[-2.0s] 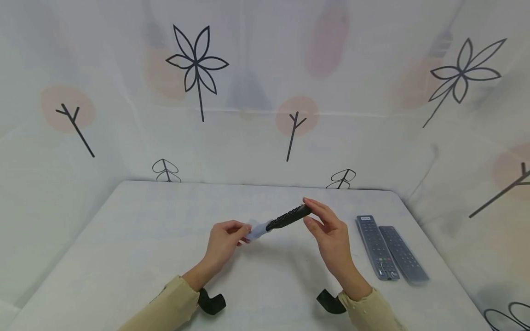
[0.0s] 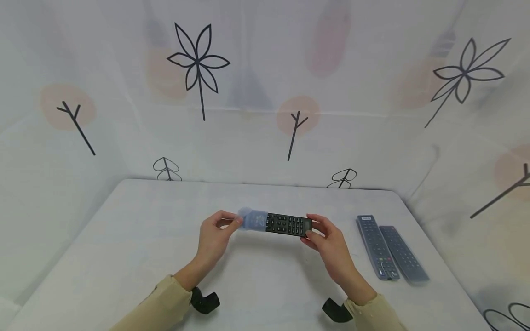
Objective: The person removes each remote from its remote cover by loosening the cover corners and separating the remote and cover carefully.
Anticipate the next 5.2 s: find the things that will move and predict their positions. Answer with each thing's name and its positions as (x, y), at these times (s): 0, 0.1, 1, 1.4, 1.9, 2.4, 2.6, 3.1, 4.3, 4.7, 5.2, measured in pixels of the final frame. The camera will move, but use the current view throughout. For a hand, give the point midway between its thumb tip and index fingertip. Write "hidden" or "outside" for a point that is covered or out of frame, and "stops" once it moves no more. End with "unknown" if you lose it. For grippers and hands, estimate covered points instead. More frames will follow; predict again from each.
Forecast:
black remote control: (277, 223) (277, 223) (277, 232) (279, 232) (281, 235) (282, 238) (282, 238) (283, 238) (285, 239) stops
translucent silicone remote cover: (253, 220) (253, 220) (250, 226) (251, 226) (252, 230) (253, 233) (253, 233) (252, 234) (250, 234) stops
left hand: (248, 221) (248, 221) (250, 224) (248, 222) (246, 226) (245, 230) (245, 230) (242, 230) (239, 231) (238, 232) (236, 234)
right hand: (315, 224) (314, 225) (307, 234) (310, 234) (311, 235) (313, 240) (314, 239) stops

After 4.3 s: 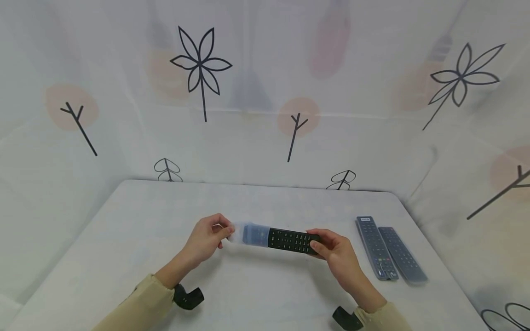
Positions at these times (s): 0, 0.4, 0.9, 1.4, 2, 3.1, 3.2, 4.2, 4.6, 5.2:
black remote control: (285, 239) (286, 240) (286, 242) (286, 241) (287, 241) (290, 242) (291, 242) (311, 237) (309, 239) (301, 246)
translucent silicone remote cover: (251, 234) (249, 235) (248, 236) (246, 237) (245, 237) (243, 237) (243, 237) (211, 222) (212, 224) (206, 222)
left hand: (240, 231) (239, 232) (237, 234) (235, 234) (235, 235) (233, 236) (233, 235) (207, 220) (206, 220) (200, 216)
right hand: (316, 239) (317, 240) (317, 241) (318, 240) (318, 241) (321, 241) (322, 241) (341, 236) (342, 238) (333, 244)

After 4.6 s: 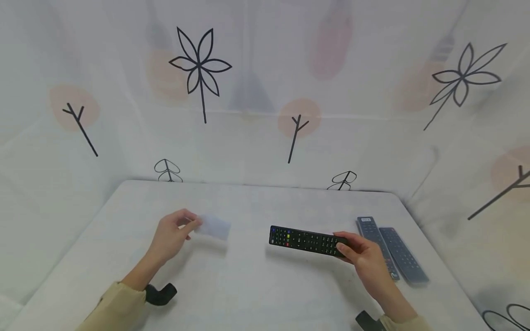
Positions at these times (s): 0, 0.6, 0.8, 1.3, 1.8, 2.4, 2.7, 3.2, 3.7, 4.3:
black remote control: (311, 241) (302, 248) (301, 250) (296, 255) (291, 260) (282, 263) (274, 263) (263, 257) (249, 252) (238, 245)
translucent silicone remote cover: (213, 227) (206, 225) (203, 223) (192, 231) (186, 240) (191, 238) (195, 239) stops
left hand: (206, 223) (201, 219) (199, 218) (193, 218) (194, 226) (198, 223) (202, 228) (203, 233) stops
right hand: (343, 240) (335, 246) (334, 247) (328, 250) (323, 253) (312, 255) (304, 254) (292, 252) (281, 241) (268, 225)

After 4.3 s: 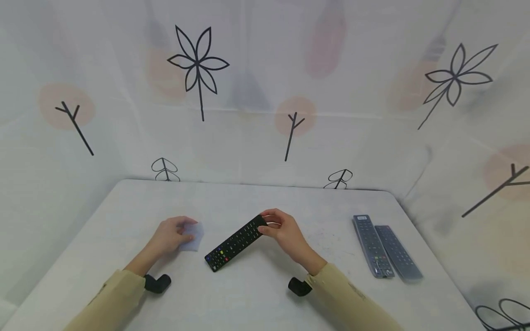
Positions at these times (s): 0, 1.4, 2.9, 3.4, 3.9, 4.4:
black remote control: (236, 243) (213, 248) (206, 244) stops
right hand: (265, 223) (230, 222) (220, 221) (223, 218) (238, 212) (277, 207)

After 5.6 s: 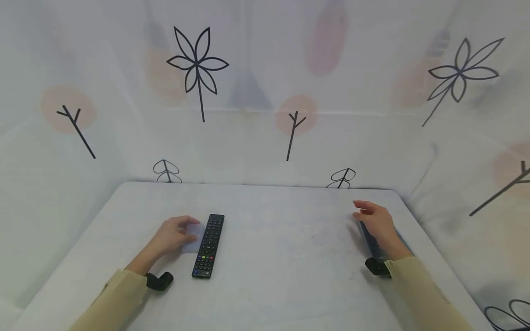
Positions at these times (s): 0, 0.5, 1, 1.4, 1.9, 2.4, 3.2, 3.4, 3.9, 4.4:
covered remote with white label: (371, 244) (375, 245) (374, 244) (375, 244) (372, 241) (355, 242) (320, 246) (312, 246) (297, 248) (281, 245)
left hand: (204, 233) (204, 230) (204, 230) (203, 229) (208, 222) (221, 224) (253, 224) (262, 221) (282, 223) (289, 229)
right hand: (363, 209) (377, 219) (375, 220) (373, 218) (371, 214) (358, 212) (325, 217) (318, 218) (303, 220) (292, 220)

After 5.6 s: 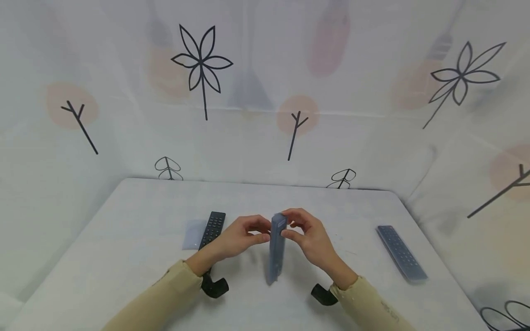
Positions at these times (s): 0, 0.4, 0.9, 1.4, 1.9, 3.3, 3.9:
left hand: (280, 234) (284, 233) (288, 234) (292, 240) (286, 237) (282, 225) (285, 220)

